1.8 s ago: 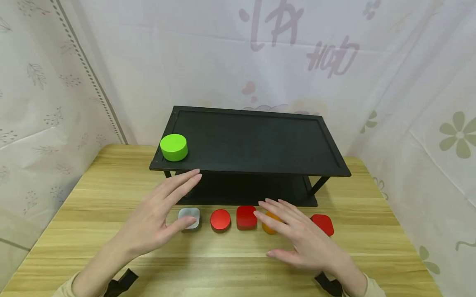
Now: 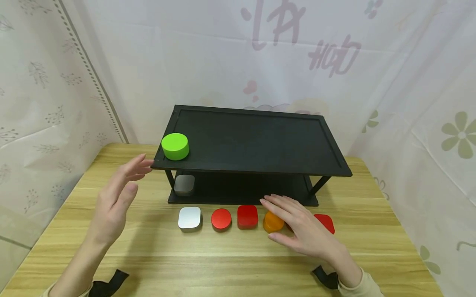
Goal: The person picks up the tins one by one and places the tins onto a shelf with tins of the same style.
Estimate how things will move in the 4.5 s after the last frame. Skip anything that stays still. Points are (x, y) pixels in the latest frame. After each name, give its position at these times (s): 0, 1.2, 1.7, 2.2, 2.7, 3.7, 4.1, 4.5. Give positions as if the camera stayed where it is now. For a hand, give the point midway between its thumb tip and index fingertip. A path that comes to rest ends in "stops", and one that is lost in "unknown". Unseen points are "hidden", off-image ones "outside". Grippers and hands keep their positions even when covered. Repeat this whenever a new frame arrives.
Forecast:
left hand: (131, 169) (133, 157) (138, 158) (144, 160) (151, 160) stops

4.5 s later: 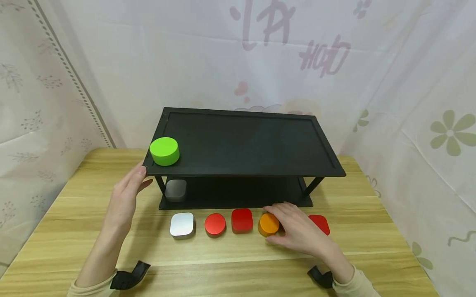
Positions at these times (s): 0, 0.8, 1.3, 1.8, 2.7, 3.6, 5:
round orange tin: (269, 224) (268, 225) (269, 225) (269, 222) (269, 216) (264, 209) (250, 188)
right hand: (260, 226) (261, 226) (262, 226) (262, 225) (261, 217) (256, 212) (241, 190)

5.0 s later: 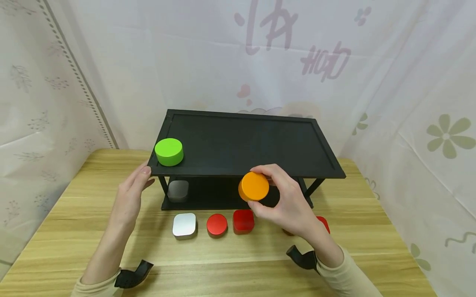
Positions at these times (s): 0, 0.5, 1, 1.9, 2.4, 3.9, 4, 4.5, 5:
round orange tin: (254, 187) (247, 176) (242, 167) (228, 154) (221, 152) (211, 153) stops
right hand: (244, 189) (238, 177) (232, 168) (219, 153) (212, 150) (202, 152) stops

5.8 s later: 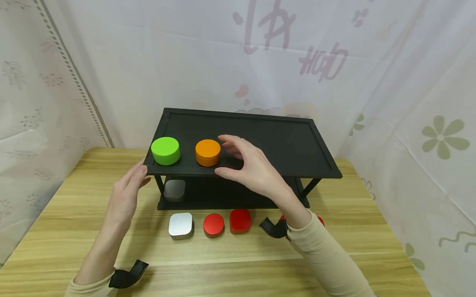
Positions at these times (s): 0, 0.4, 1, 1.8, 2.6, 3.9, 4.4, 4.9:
right hand: (212, 155) (221, 160) (242, 170) (271, 187) (280, 195) (285, 209) (284, 210) (284, 213)

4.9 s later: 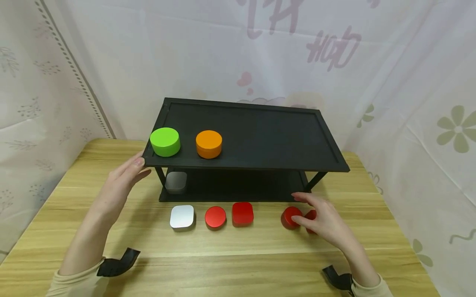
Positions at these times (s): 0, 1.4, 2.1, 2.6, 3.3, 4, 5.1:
tall round red tin: (292, 218) (292, 218) (292, 216) (292, 212) (292, 208) (294, 201) (288, 182)
right hand: (287, 208) (286, 219) (286, 218) (286, 213) (285, 209) (286, 204) (280, 183)

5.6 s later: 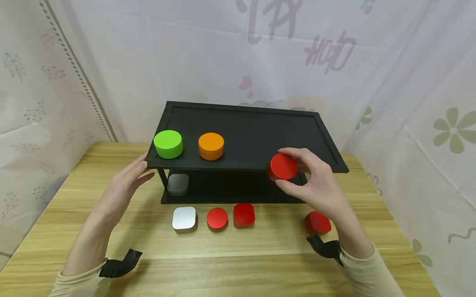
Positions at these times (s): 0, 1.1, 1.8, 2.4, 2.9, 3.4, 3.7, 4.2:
tall round red tin: (283, 167) (267, 153) (259, 149) (256, 147) stops
right hand: (274, 168) (260, 152) (251, 147) (248, 146) stops

